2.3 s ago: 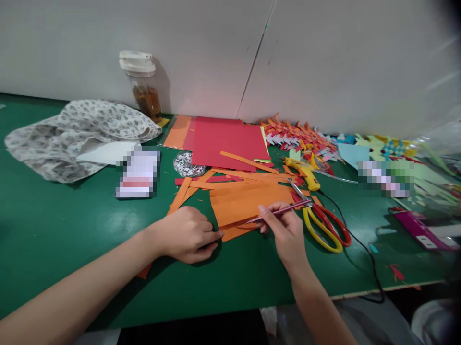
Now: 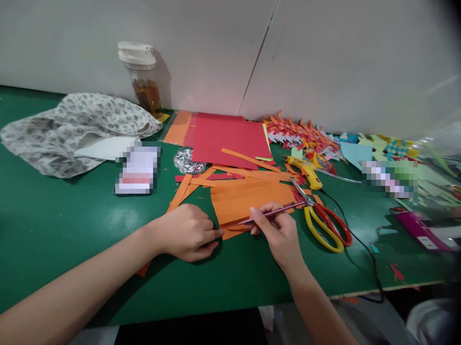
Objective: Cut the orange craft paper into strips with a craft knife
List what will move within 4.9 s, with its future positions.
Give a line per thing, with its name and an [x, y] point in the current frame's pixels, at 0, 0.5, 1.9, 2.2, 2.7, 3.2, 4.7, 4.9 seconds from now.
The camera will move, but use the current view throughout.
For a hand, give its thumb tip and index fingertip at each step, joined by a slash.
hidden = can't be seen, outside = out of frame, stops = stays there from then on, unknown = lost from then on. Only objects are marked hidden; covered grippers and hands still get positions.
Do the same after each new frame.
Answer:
pink craft knife: [268, 213] [271, 216] [268, 216] [275, 214] [271, 214] [262, 214] [263, 202] [268, 201]
orange craft paper sheet: [249, 200] [250, 200] [250, 200] [248, 197] [239, 194] stops
right hand: [256, 207]/[261, 219] [253, 210]/[258, 222] [251, 212]/[257, 223] [257, 208]/[261, 219] [252, 210]/[255, 221] [248, 210]/[251, 220] [242, 209]/[255, 198] [245, 209]/[257, 198]

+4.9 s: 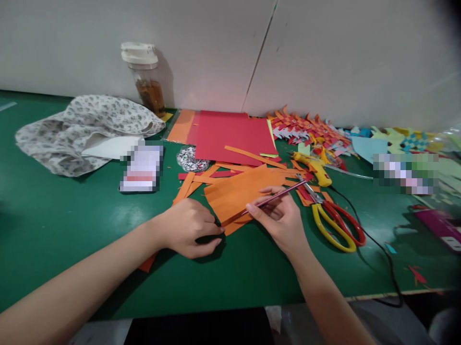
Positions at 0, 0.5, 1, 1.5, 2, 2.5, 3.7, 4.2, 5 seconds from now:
pink craft knife: [272, 197] [261, 202] [262, 202] [263, 204] [260, 203] [262, 203] [262, 202] [263, 203] [268, 203]
right hand: [248, 206]/[261, 195] [240, 210]/[253, 201] [242, 209]/[255, 202] [241, 211]/[256, 208] [240, 211]/[255, 208] [239, 211]/[254, 208] [240, 209]/[256, 206] [242, 208]/[257, 205] [246, 209]/[259, 206]

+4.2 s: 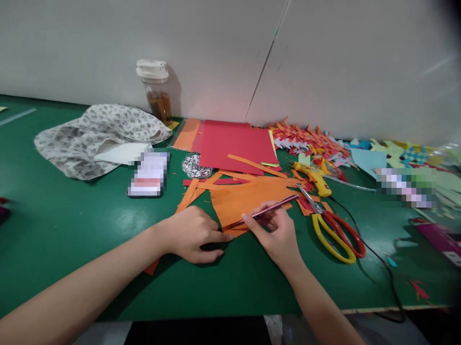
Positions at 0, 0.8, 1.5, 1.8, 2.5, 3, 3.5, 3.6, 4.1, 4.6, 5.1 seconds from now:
left hand: [222, 251]/[231, 241] [221, 251]/[233, 241] [223, 248]/[225, 239] [223, 245]/[223, 239] stops

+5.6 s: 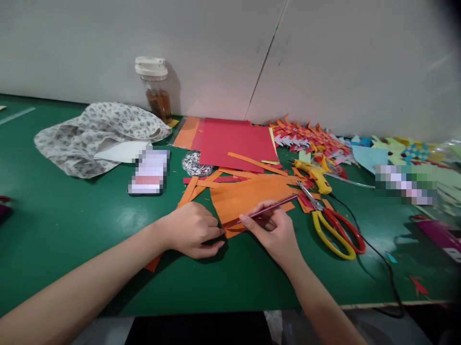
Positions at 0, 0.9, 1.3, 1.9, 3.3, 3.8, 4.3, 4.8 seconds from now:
left hand: [224, 241]/[222, 237] [223, 238]/[223, 233] [218, 231]/[224, 226] [217, 237]/[221, 235] [218, 239]/[217, 237] [218, 240]/[219, 238] [218, 240]/[222, 238] [218, 240]/[218, 239]

